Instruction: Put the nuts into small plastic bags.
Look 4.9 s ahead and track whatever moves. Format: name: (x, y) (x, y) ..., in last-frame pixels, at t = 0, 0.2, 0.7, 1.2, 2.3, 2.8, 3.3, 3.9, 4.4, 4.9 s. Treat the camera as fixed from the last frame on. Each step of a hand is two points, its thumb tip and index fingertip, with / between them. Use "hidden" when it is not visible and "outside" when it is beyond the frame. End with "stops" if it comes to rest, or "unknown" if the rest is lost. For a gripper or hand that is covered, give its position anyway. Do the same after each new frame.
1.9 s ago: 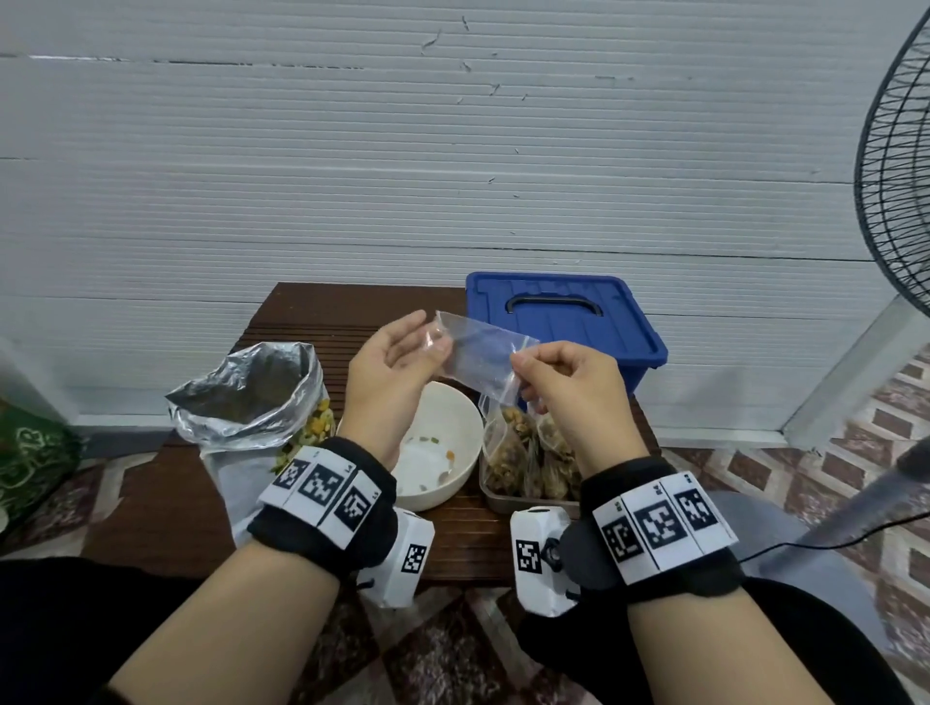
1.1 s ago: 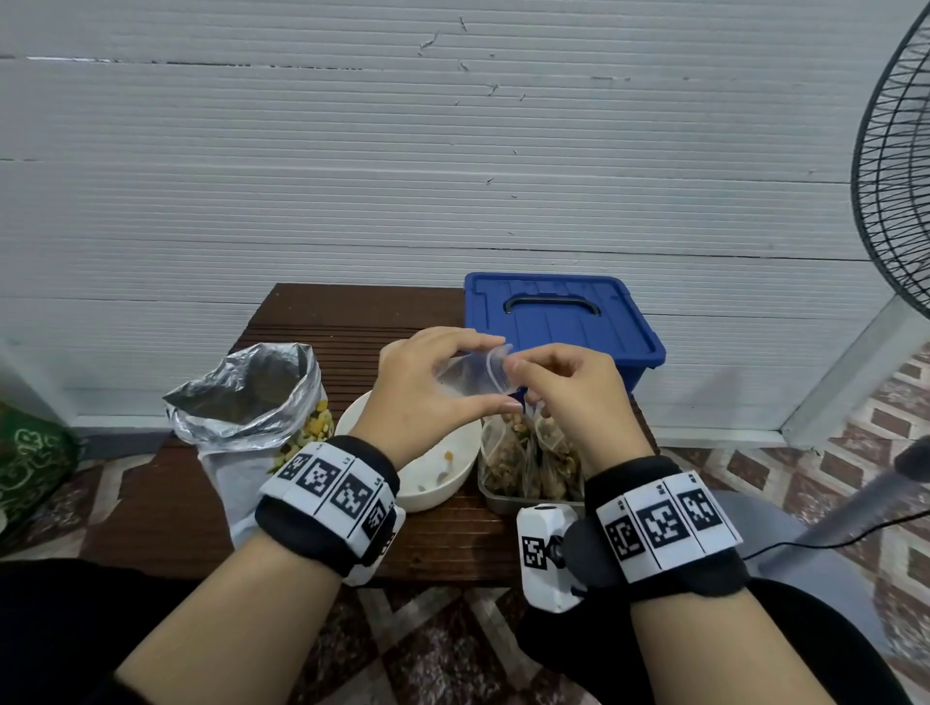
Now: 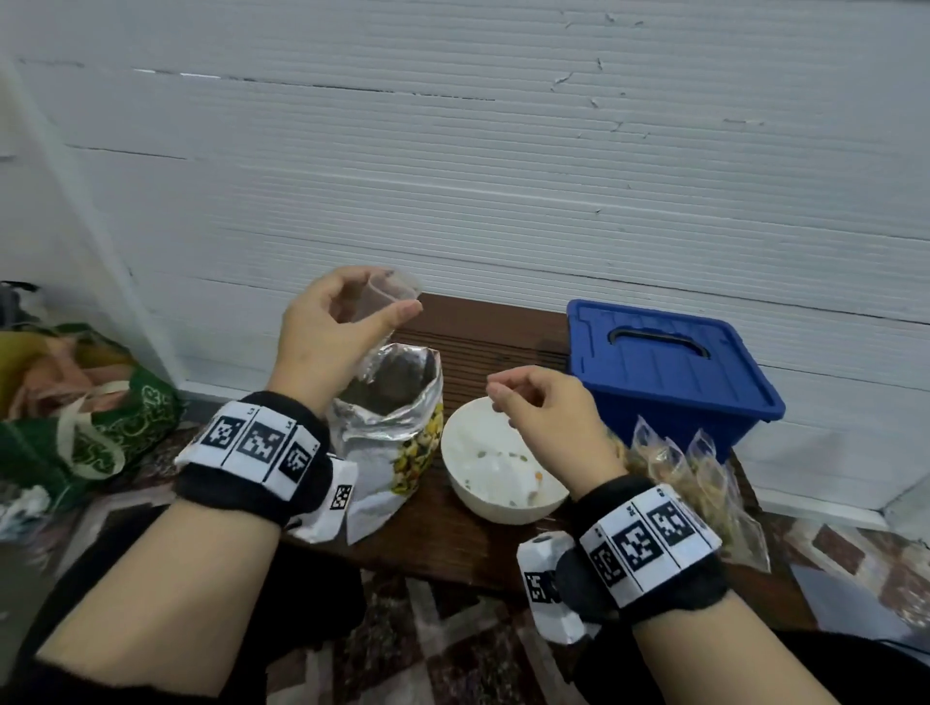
small clear plastic zip bag: (378, 298) (320, 297) (347, 345) (348, 346) (359, 366) (352, 352) (305, 325) (339, 347) (324, 338) (341, 361)
metal spoon: hidden hidden hidden hidden (445, 326) (405, 302) (444, 290) (433, 336) (426, 368) (453, 326)
left hand: (418, 310)/(396, 278) (370, 299)/(340, 278) (388, 356)/(360, 336) (388, 355)/(363, 341) (394, 393)/(380, 345) (399, 367)/(379, 350) (342, 324)/(338, 327) (375, 363)/(365, 350) (361, 350)/(348, 337) (374, 387)/(363, 351)
right hand: (491, 384)/(484, 384) (450, 364)/(448, 358) (399, 369)/(402, 372) (399, 376)/(409, 396) (496, 271)/(480, 294) (450, 255)/(433, 264) (510, 231)/(489, 237) (400, 370)/(400, 382) (484, 318)/(464, 341) (523, 274)/(498, 291)

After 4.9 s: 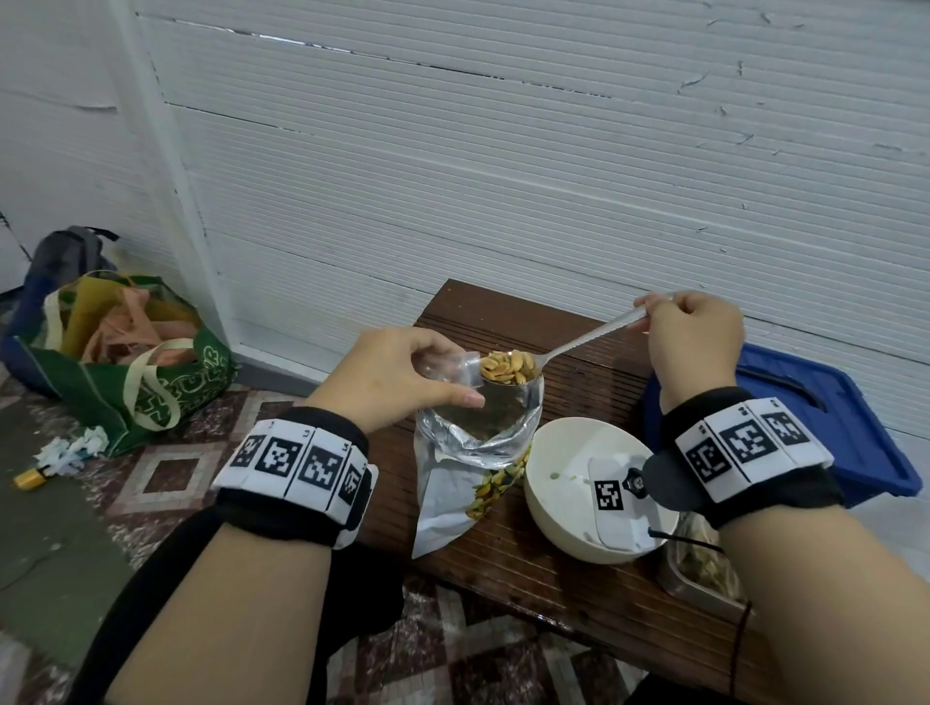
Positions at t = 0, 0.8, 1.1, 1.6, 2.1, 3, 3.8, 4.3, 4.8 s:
small clear plastic zip bag: (450, 369) (436, 332) (434, 334) (448, 349) (453, 351) (452, 350) (465, 349) (461, 339) (439, 315)
metal spoon: (567, 346) (572, 287) (561, 343) (527, 381) (543, 375) (570, 366) (545, 303) (558, 286) (579, 330)
left hand: (487, 404)/(471, 361) (478, 344)/(459, 340) (474, 344)/(457, 344) (487, 363)/(471, 353) (494, 368)/(477, 360) (488, 365)/(472, 345) (510, 376)/(492, 337) (505, 359)/(483, 328) (475, 321)/(455, 300)
right hand: (655, 301)/(628, 317) (661, 236)/(643, 239) (618, 280)/(607, 293) (548, 343)/(538, 345) (505, 391)/(512, 409) (648, 327)/(624, 344) (601, 248)/(588, 265) (629, 223)/(612, 231) (653, 269)/(638, 290)

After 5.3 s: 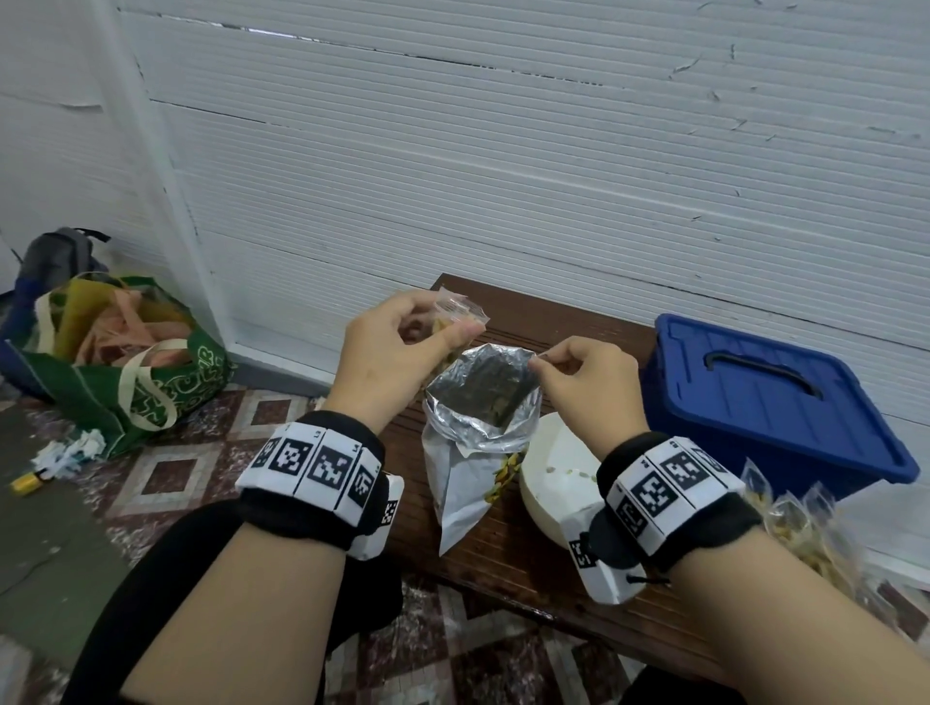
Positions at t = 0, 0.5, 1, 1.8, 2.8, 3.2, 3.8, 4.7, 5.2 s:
small clear plastic zip bag: (445, 318) (468, 324) (636, 404) (876, 474) (828, 515) (822, 519) (822, 521) hidden hidden
small clear plastic zip bag: hidden hidden hidden hidden hidden hidden hidden (593, 503) (676, 394)
left hand: (480, 328)/(458, 301) (505, 324)/(484, 289) (650, 378)/(635, 341) (822, 431)/(812, 415) (801, 488)/(779, 469) (817, 498)/(768, 467) (697, 416)/(683, 412) (600, 486)/(587, 468) (680, 409)/(658, 401)
right hand: (534, 356)/(536, 371) (547, 347)/(549, 359) (678, 366)/(656, 378) outside/(906, 477) outside outside (924, 441)/(884, 449) (780, 398)/(750, 412) (725, 413)/(715, 425)

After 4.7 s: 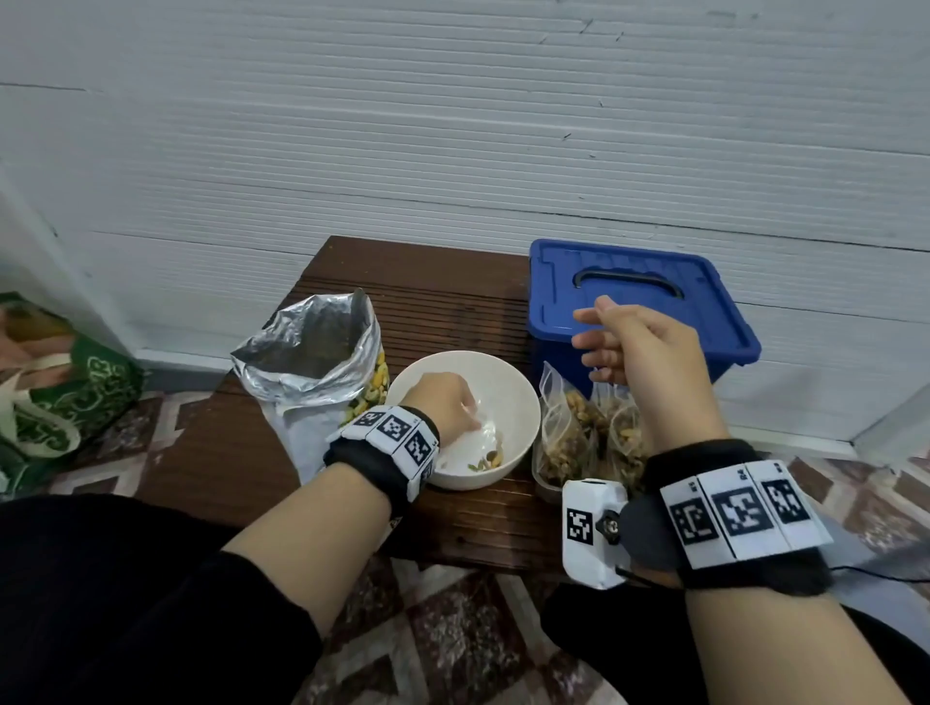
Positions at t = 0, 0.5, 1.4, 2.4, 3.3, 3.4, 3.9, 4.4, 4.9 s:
small clear plastic zip bag: (477, 439) (509, 314) (554, 342) (547, 364) (292, 245) (240, 246) (251, 304) (259, 308) (245, 305)
left hand: (479, 422)/(469, 406) (517, 329)/(501, 325) (537, 333)/(491, 299) (591, 405)/(577, 345) (320, 250)/(311, 223) (285, 250)/(276, 224) (286, 301)/(285, 307) (298, 311)/(293, 313) (284, 308)/(285, 309)
right hand: (600, 299)/(574, 319) (546, 324)/(548, 338) (572, 365)/(600, 328) (583, 359)/(598, 324) (440, 322)/(432, 329) (405, 316)/(398, 319) (335, 308)/(328, 309) (326, 345)/(336, 353) (410, 260)/(390, 286)

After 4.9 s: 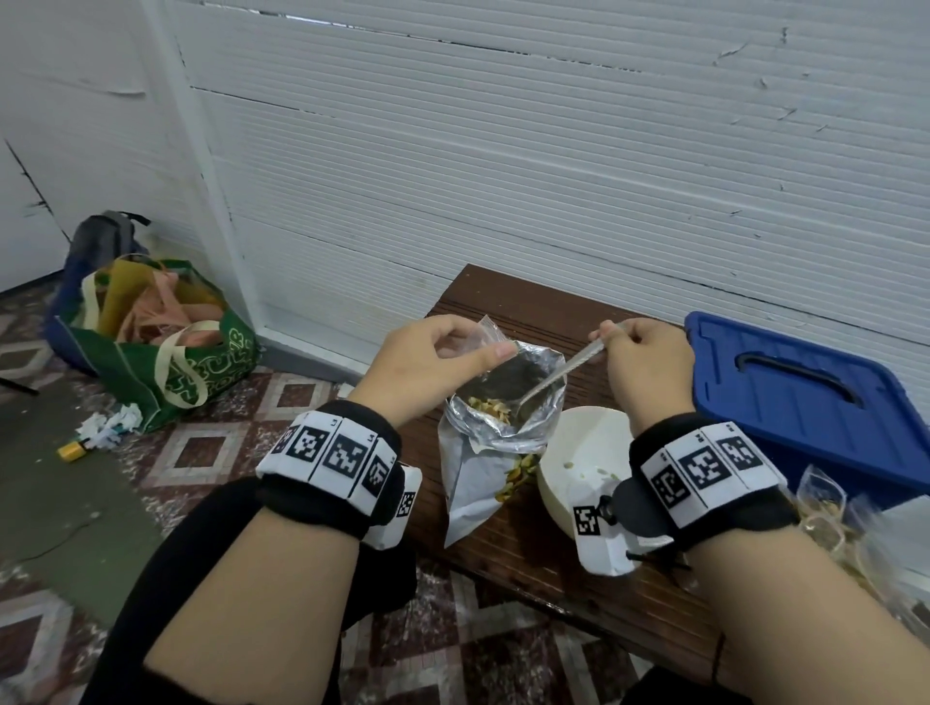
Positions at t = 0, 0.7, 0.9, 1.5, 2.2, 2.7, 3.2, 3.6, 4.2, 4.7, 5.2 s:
small clear plastic zip bag: (472, 339) (481, 355) (494, 359) (461, 327) (469, 339) (461, 338) (487, 364) (495, 364) (464, 328) stops
metal spoon: (543, 384) (574, 328) (561, 326) (615, 279) (588, 328) (572, 356) (567, 335) (561, 331) (603, 307) (566, 345) (534, 379)
left hand: (514, 351)/(497, 347) (522, 393)/(504, 346) (543, 393)/(519, 355) (505, 343)/(490, 336) (507, 357)/(491, 353) (498, 359)/(481, 342) (524, 401)/(500, 350) (543, 398)/(520, 355) (505, 338)/(486, 338) (502, 339)/(488, 347) (502, 340)/(491, 347)
right hand: (608, 322)/(586, 343) (650, 272)/(627, 289) (620, 268)/(599, 294) (715, 220)/(695, 229) (528, 361)/(526, 380) (651, 299)/(638, 325) (637, 278)/(614, 304) (620, 279)/(599, 309) (689, 246)/(668, 255) (503, 388)/(513, 407) (599, 316)/(579, 336)

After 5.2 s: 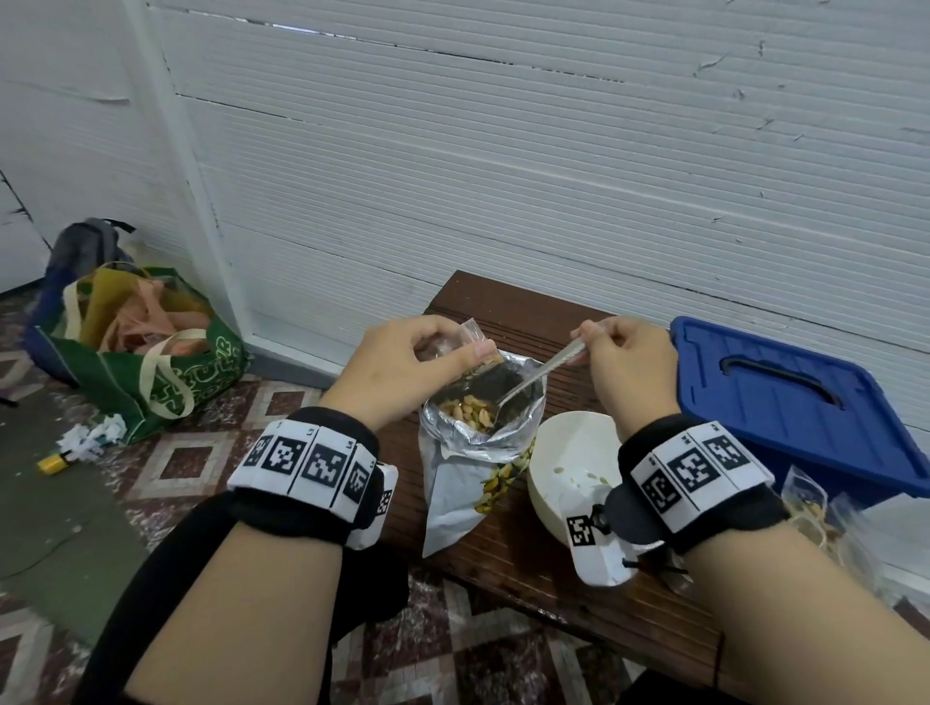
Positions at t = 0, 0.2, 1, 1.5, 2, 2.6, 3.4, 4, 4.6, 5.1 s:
small clear plastic zip bag: (455, 342) (448, 338) (480, 368) (484, 364) (475, 348) (478, 350) (480, 337) (534, 332) (647, 431) (636, 446)
metal spoon: (523, 385) (545, 370) (554, 339) (550, 319) (607, 285) (541, 373) (543, 366) (600, 339) (637, 475) (624, 504)
left hand: (491, 348)/(480, 355) (490, 347)/(477, 349) (523, 398)/(501, 357) (517, 392)/(499, 348) (507, 360)/(486, 337) (508, 364)/(490, 340) (516, 348)/(496, 320) (561, 323)/(554, 286) (669, 426)/(663, 385) (650, 437)/(648, 406)
right hand: (587, 322)/(567, 342) (620, 314)/(599, 336) (620, 280)/(601, 306) (618, 255)/(598, 268) (702, 226)/(680, 233) (571, 325)/(562, 339) (552, 331)/(546, 339) (678, 293)/(665, 304) (700, 473)/(696, 472) (638, 495)/(638, 494)

